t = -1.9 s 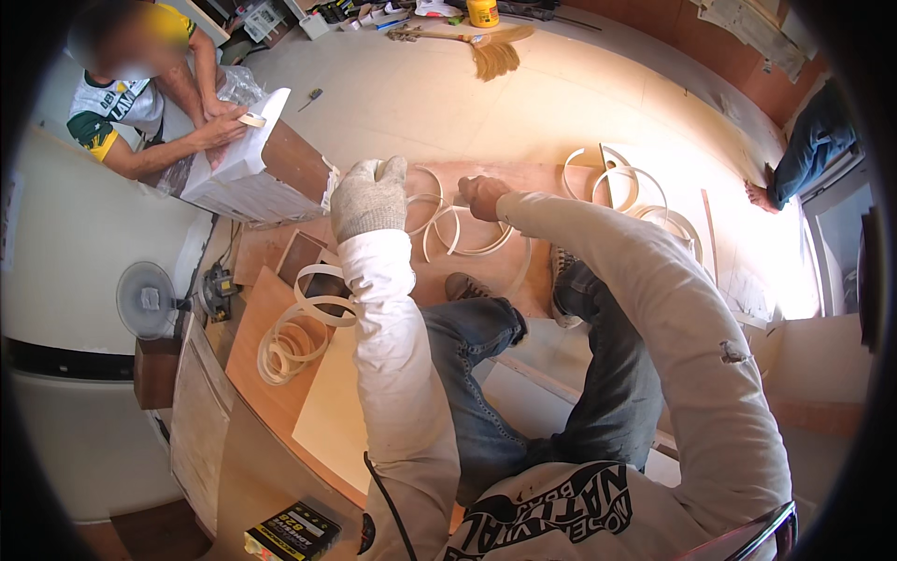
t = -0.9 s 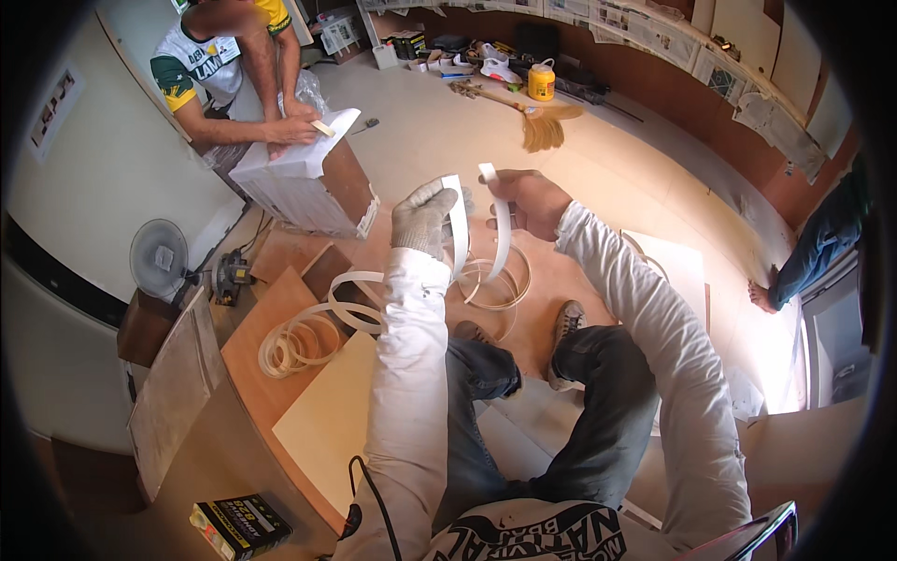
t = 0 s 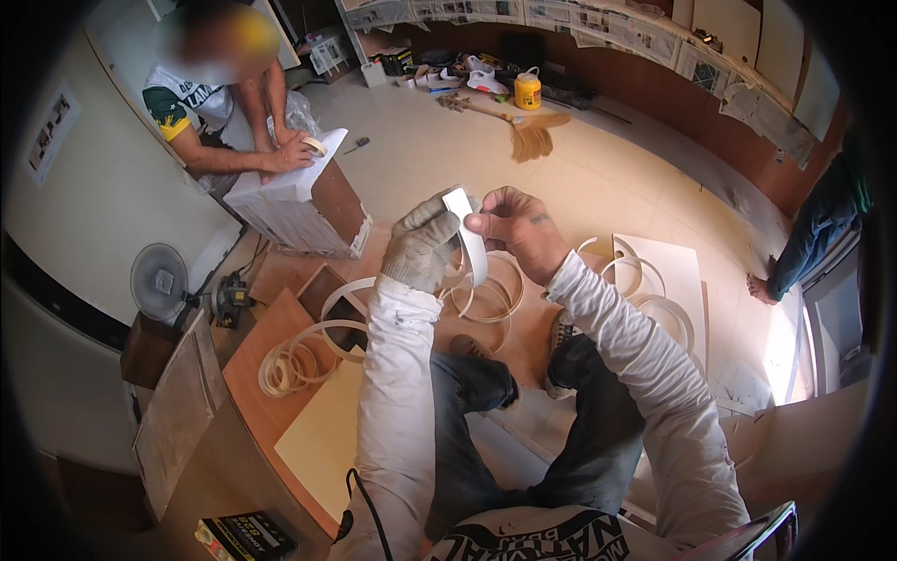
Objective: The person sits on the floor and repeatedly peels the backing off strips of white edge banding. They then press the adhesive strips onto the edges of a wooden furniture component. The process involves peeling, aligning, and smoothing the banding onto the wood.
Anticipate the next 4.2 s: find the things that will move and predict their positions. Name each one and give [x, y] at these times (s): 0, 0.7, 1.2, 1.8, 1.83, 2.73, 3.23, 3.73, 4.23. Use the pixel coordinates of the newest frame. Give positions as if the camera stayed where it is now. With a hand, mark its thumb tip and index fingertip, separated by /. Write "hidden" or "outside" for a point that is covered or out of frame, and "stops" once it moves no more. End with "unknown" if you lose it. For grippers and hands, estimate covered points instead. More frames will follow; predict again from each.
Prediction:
long coiled white edge banding: [334, 331] [324, 332] [319, 336] [313, 333] [313, 333] [313, 343] [330, 336] [322, 333] [326, 318]
short curved white banding strip: [476, 255] [472, 255] [469, 278] [467, 285] [467, 285] [474, 298] [491, 246] [492, 248] [482, 257]
left hand: [450, 215]/[454, 193] [465, 231]/[468, 191] [471, 237]/[478, 193] [474, 262]/[484, 198] [473, 262]/[484, 198] [487, 259]/[499, 209] [503, 257]/[507, 239] [490, 266]/[495, 272] [472, 277]/[468, 285]
right hand: [471, 215]/[482, 210] [485, 226]/[466, 192] [485, 234]/[469, 217] [484, 250]/[476, 235] [485, 250]/[477, 235] [497, 261]/[484, 246] [518, 199]/[518, 197] [554, 189]/[555, 194] [581, 193]/[585, 200]

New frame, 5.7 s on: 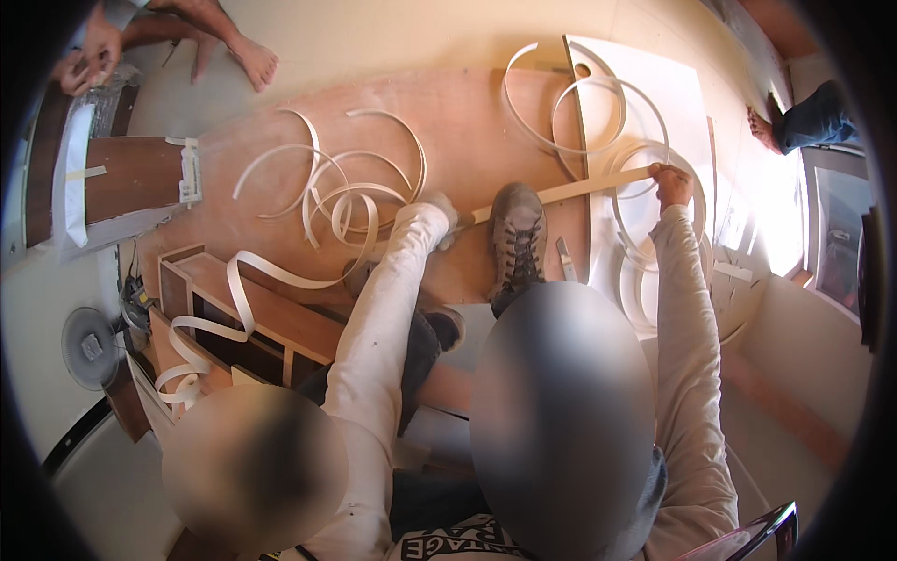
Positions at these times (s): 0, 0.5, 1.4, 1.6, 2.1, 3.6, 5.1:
short curved white banding strip: [554, 194] [456, 155] [411, 145] stops
utility knife: [566, 261] [566, 261] [566, 261] [566, 261] [567, 265] [457, 239] [460, 243]
left hand: [463, 223]/[452, 235] [463, 219]/[449, 226] [378, 192]/[368, 201] [445, 216]/[441, 203] [457, 226]/[463, 215] [447, 221]/[429, 206] [445, 222]/[428, 207]
right hand: [654, 167]/[654, 166] [655, 158]/[657, 159] [652, 159]/[660, 154] [637, 194]/[654, 174] [564, 304]/[572, 275] [481, 278]/[480, 236] [480, 278]/[482, 241]

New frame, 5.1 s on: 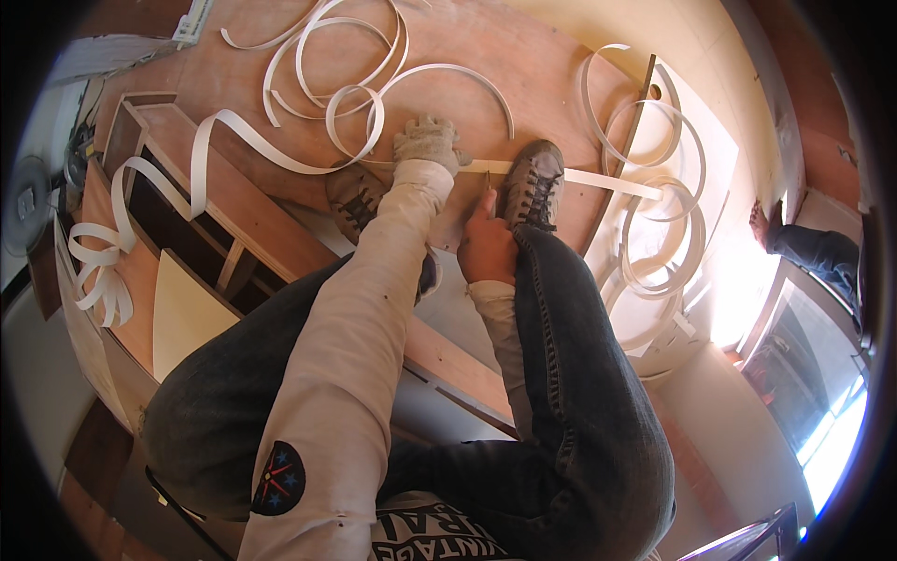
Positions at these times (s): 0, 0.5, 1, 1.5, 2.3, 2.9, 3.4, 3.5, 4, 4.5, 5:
long coiled white edge banding: [227, 119] [226, 120] [226, 118] [225, 117] [229, 119] [232, 119] [242, 116] [239, 115] [197, 90] [97, 412] [95, 498]
utility knife: [488, 188] [488, 195] [489, 178] [490, 178] [493, 194] [521, 221] [538, 239] [534, 240] [584, 265] [709, 339] hidden
left hand: [462, 159]/[449, 136] [461, 156]/[447, 136] [465, 159]/[452, 136] [465, 158]/[452, 135] [459, 156]/[447, 135] [465, 155]/[457, 147] [482, 168]/[472, 158] [472, 168]/[464, 157] [499, 135]/[496, 125] [756, 283]/[716, 229] unknown
right hand: [478, 230]/[495, 194] [476, 239]/[498, 194] [480, 227]/[499, 185] [479, 225]/[501, 184] [474, 234]/[492, 196] [550, 371]/[570, 345] [526, 271]/[542, 256] [525, 269]/[543, 254] [598, 219]/[627, 170] [767, 244]/[812, 209] unknown

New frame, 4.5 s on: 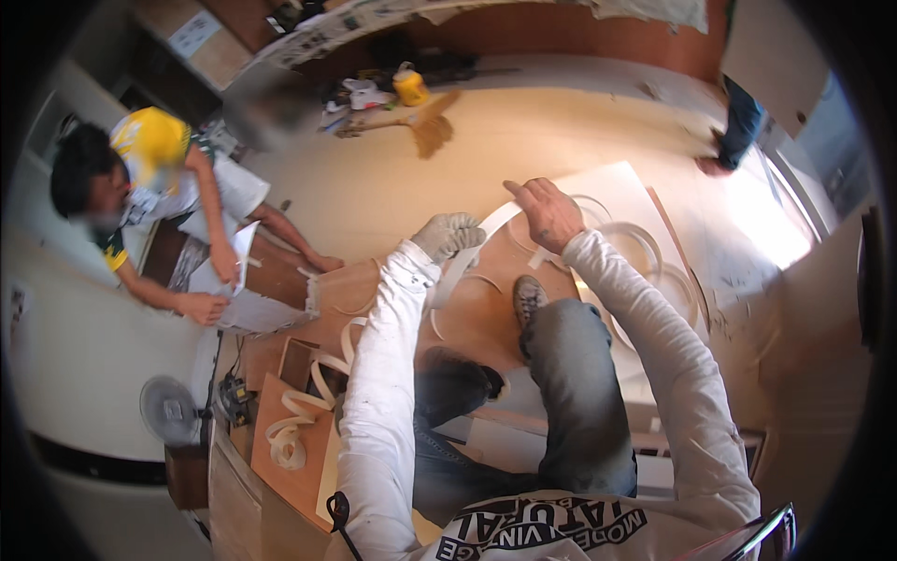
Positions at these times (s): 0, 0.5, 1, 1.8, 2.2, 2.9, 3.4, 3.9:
long coiled white edge banding: [322, 365] [284, 409] [288, 404] [288, 403] [286, 390] [301, 403] [282, 401] [269, 389]
short white banding piece: hidden hidden hidden hidden hidden [460, 205] [474, 268] [423, 265]
left hand: [484, 235]/[478, 241] [382, 243]/[389, 235] [355, 257]/[365, 239] [337, 253]/[349, 245] [376, 270]/[373, 277] [359, 267]/[358, 268] [271, 273]/[267, 275] [291, 269]/[278, 268]
right hand: [531, 211]/[513, 186] [394, 203]/[359, 192] [376, 207]/[348, 198] [370, 245]/[338, 238] [405, 251]/[382, 245] [397, 254]/[396, 248] [443, 255]/[441, 239] [427, 282]/[432, 283]

